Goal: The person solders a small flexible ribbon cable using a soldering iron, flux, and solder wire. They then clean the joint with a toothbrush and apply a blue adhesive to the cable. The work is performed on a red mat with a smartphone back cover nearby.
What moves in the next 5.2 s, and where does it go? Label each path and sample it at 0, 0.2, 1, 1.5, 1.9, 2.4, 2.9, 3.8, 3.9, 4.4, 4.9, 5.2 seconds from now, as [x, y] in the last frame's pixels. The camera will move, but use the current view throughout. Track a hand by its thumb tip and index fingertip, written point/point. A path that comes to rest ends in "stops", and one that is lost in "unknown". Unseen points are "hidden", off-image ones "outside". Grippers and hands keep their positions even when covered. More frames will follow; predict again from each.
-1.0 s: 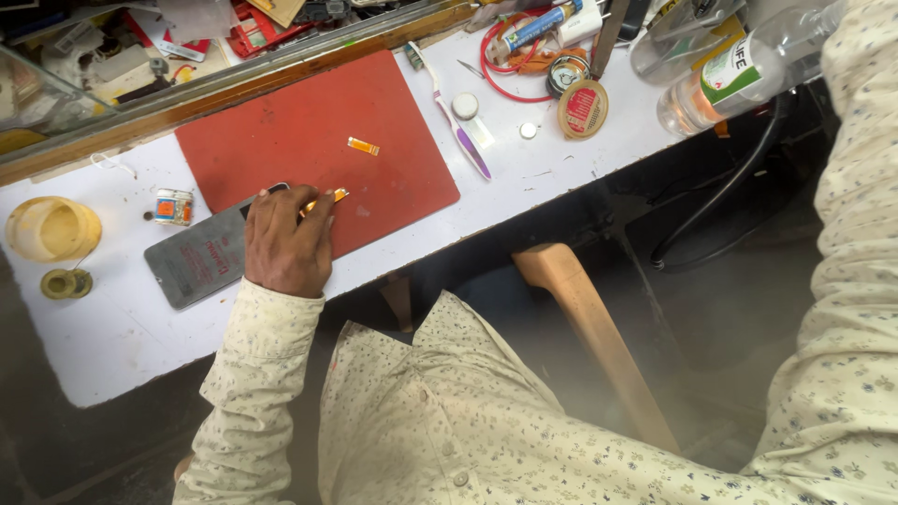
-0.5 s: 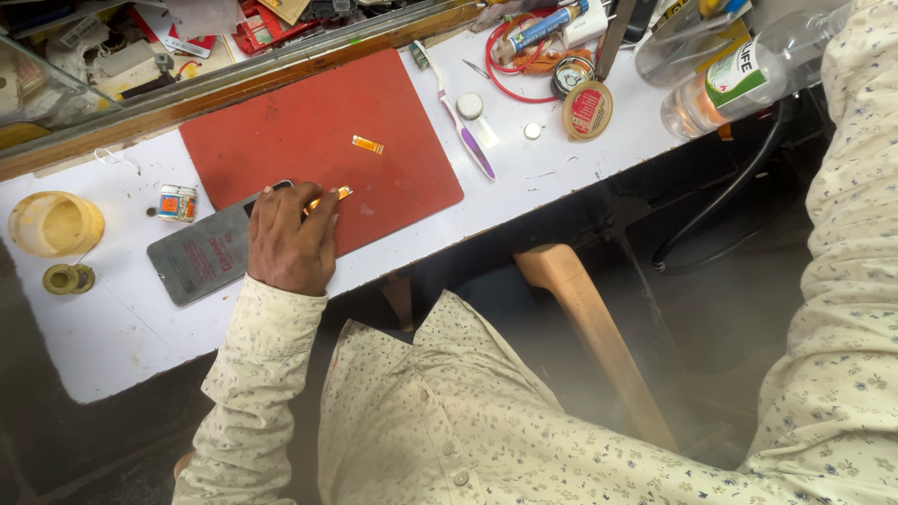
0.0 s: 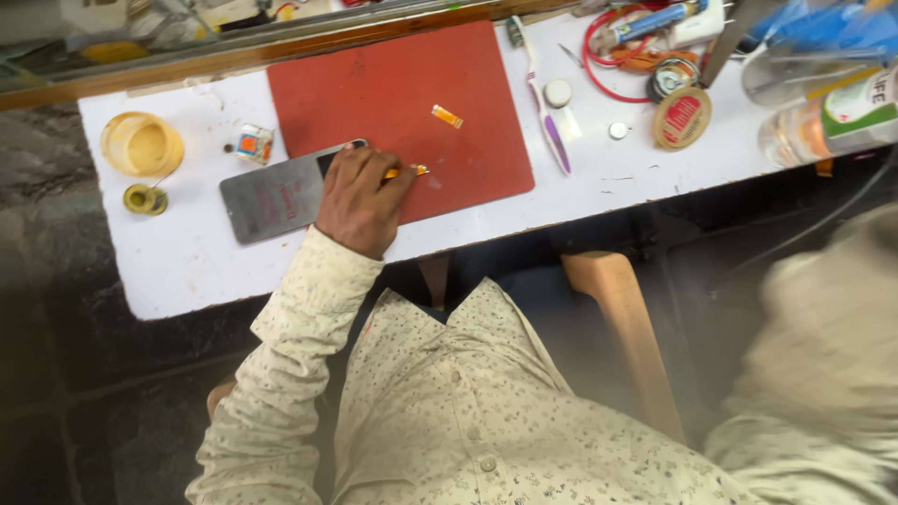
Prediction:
blue double-ended brush: hidden [554, 164] [489, 165] [495, 171] [499, 173] [494, 175] [512, 163] [500, 166] [500, 168] stops
left hand: [397, 185]/[409, 171] [402, 187]/[414, 174] [407, 195]/[418, 178] [407, 198]/[418, 182] [407, 196]/[418, 181] [407, 197]/[421, 180] [409, 194]/[422, 180] stops

